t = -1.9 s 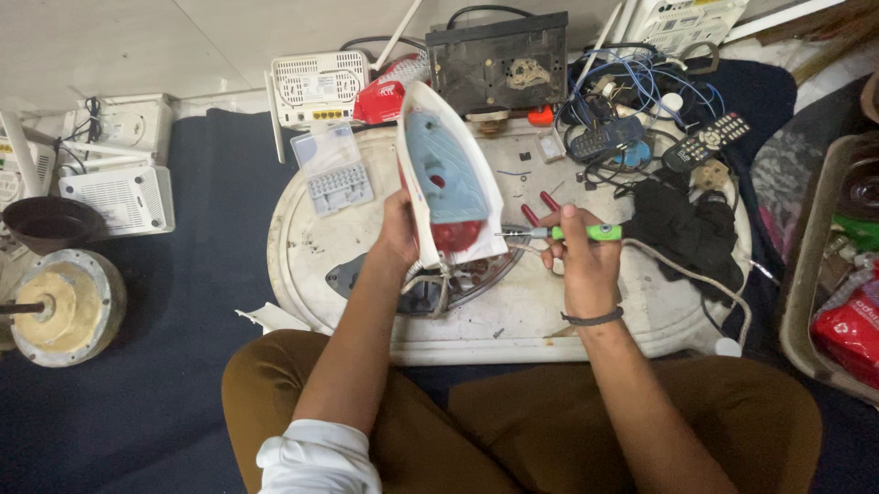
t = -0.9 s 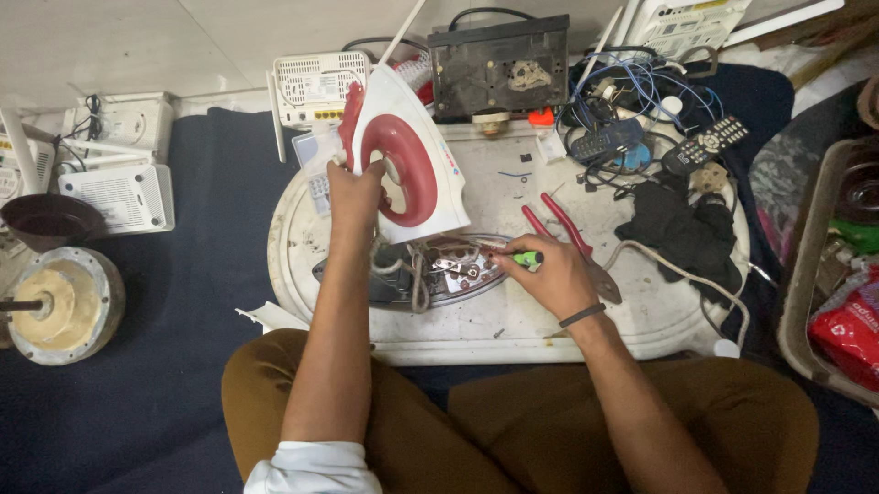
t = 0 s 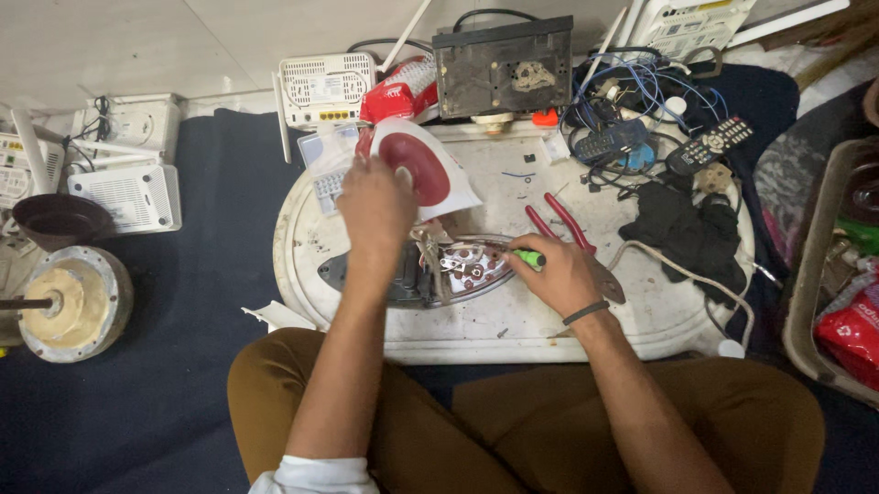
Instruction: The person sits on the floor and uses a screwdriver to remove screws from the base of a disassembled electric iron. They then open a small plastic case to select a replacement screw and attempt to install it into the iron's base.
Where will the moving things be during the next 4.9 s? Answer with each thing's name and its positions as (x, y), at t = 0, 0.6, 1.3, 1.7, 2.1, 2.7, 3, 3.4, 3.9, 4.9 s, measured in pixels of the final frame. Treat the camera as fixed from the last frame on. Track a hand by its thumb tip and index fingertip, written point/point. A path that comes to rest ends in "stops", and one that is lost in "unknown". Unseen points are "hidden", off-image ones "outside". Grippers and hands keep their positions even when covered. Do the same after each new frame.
red and white iron housing: (418, 170) (401, 177) stops
green-handled screwdriver: (522, 255) (543, 247) (516, 270) (509, 276) (516, 270) (516, 272) (513, 274) (509, 277) (507, 271) (505, 272)
iron soleplate base: (419, 272) (422, 271) (425, 276) (424, 277) (432, 277) stops
left hand: (403, 175)/(381, 161) (467, 269)/(466, 241) (460, 284)/(479, 265) (457, 288)/(482, 267) (465, 290)/(483, 266) (471, 292)/(487, 264) (470, 295)/(486, 263) (471, 279)/(480, 256) (487, 291)/(501, 269) (490, 292)/(488, 275)
right hand: (507, 258)/(514, 245) (522, 247)/(532, 235) (490, 280)/(501, 267) (486, 286)/(497, 275) (489, 279)/(502, 270) (493, 280)/(507, 269) (487, 284)/(500, 274) (487, 285)/(500, 273) (486, 286)/(500, 271) (513, 235)/(513, 275)

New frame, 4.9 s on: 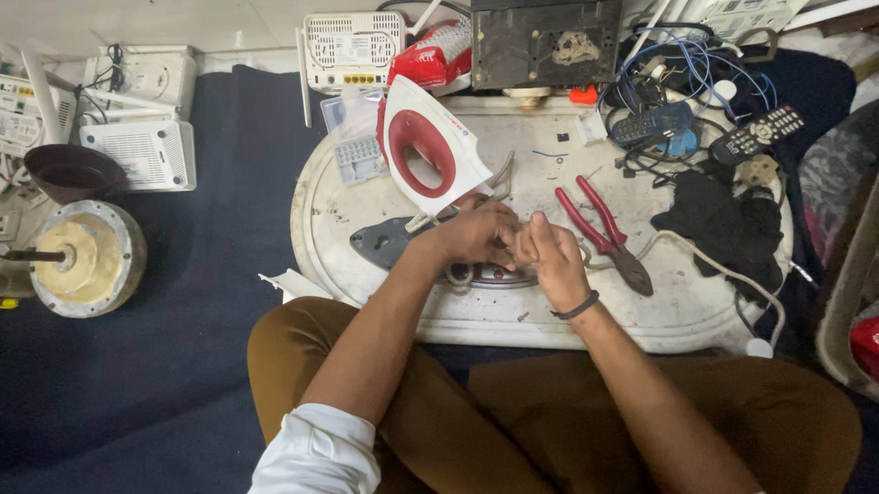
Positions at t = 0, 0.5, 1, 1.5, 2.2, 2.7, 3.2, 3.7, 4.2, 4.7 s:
left hand: (508, 272)/(508, 255) (504, 265)/(505, 259) (506, 267)/(511, 256) (503, 264)/(520, 244) (499, 260)/(515, 246) (495, 261)/(519, 248) (511, 267)/(506, 257) (510, 269)/(508, 254) (515, 266)/(511, 249) (510, 261)/(521, 243)
right hand: (541, 215)/(537, 256) (536, 220)/(526, 230) (558, 215)/(516, 255) (553, 212)/(531, 260) (554, 212)/(540, 261) (544, 224)/(522, 245) (507, 261)/(511, 242) (516, 259)/(507, 237) (518, 261)/(508, 220) (509, 252)/(522, 233)

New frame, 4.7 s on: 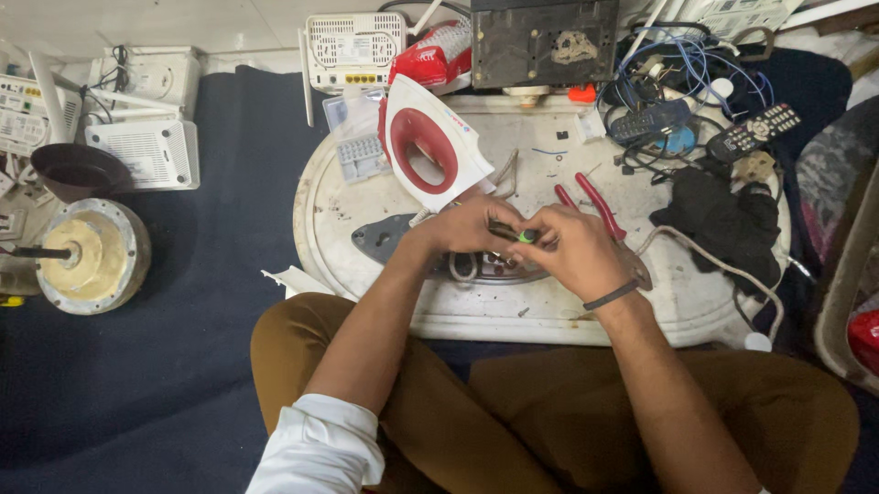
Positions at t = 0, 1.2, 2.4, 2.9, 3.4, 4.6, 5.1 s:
left hand: (515, 258)/(526, 240) (523, 257)/(521, 237) (526, 263)/(521, 245) (518, 263)/(510, 247) (514, 261)/(523, 249) (517, 271)/(502, 250) (516, 265)/(522, 247)
right hand: (514, 250)/(527, 230) (512, 251)/(518, 223) (510, 246)/(528, 227) (525, 258)/(511, 240) (509, 258)/(526, 238) (522, 267)/(503, 246) (515, 262)/(523, 235)

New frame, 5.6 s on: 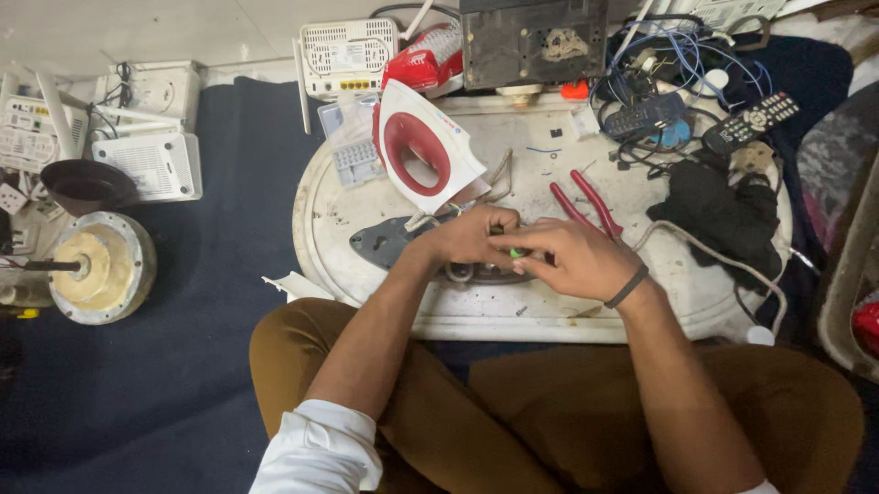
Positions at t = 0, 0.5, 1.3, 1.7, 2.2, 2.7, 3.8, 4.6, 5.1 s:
green-handled screwdriver: (516, 252) (517, 244) (521, 247) (516, 246) (518, 245) (517, 243) (516, 246) (545, 219) (555, 215)
left hand: (517, 271)/(499, 246) (513, 264)/(514, 252) (516, 267)/(505, 255) (515, 268)/(523, 253) (519, 271)/(516, 256) (518, 270)/(525, 256) (514, 270)/(533, 242) (497, 274)/(515, 260) (504, 273)/(510, 261)
right hand: (518, 271)/(495, 241) (515, 260)/(516, 239) (525, 261)/(509, 240) (514, 265)/(507, 240) (522, 261)/(509, 231) (525, 255)/(511, 227) (524, 254)/(507, 225) (551, 223)/(539, 184) (563, 212)/(556, 175)

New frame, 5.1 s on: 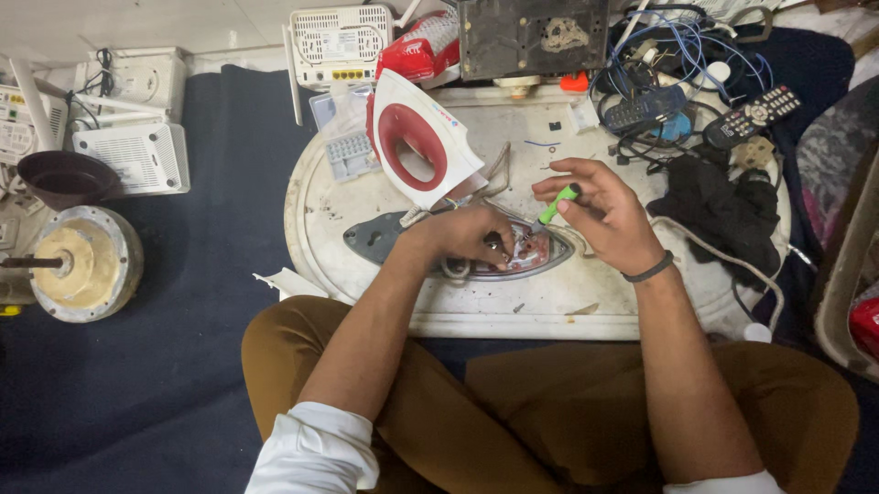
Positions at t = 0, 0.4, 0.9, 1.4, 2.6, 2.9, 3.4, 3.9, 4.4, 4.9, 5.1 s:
green-handled screwdriver: (552, 210) (551, 210) (550, 210) (585, 197) (564, 214) (563, 215) (543, 246) (528, 250) stops
left hand: (500, 268)/(505, 256) (509, 264)/(512, 248) (509, 258)/(515, 249) (511, 255)/(521, 246) (542, 294)/(543, 289) (545, 300)/(552, 289) (477, 266)/(496, 236) (486, 254)/(488, 241) (491, 253)/(488, 236) (491, 253)/(495, 235) (494, 254)/(496, 235)
right hand: (560, 206)/(553, 169) (561, 205)/(557, 162) (561, 200)/(562, 157) (558, 199)/(555, 178) (545, 220)/(544, 211) (540, 221)/(541, 209) (532, 258)/(530, 250) (521, 261)/(523, 241) (515, 263)/(521, 242) (514, 255)/(519, 241) (513, 253)/(516, 243)

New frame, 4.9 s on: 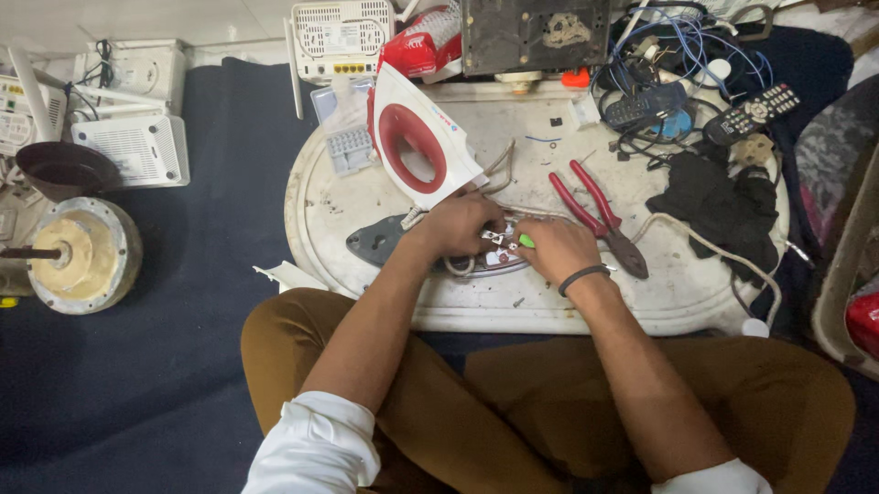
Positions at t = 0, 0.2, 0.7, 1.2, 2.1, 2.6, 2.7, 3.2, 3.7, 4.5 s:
green-handled screwdriver: (527, 242) (528, 241) (528, 241) (538, 212) (546, 192) (530, 203) (530, 203) (523, 206) (502, 220) (507, 212)
left hand: (493, 248)/(497, 231) (495, 250)/(498, 231) (475, 261)/(489, 207) (470, 271)/(469, 216) (492, 240)/(496, 222) (492, 221)/(498, 216) (492, 222)/(503, 213) (501, 235)/(502, 218) (497, 235)/(496, 219) (495, 235)/(498, 233)
right hand: (515, 251)/(520, 237) (515, 249)/(517, 239) (516, 252)/(521, 237) (518, 216)/(520, 215) (532, 194)/(534, 186) (508, 207)/(516, 195) (508, 206)/(515, 194) (504, 209)/(509, 199) (502, 207)/(493, 194) (488, 217)/(504, 202)

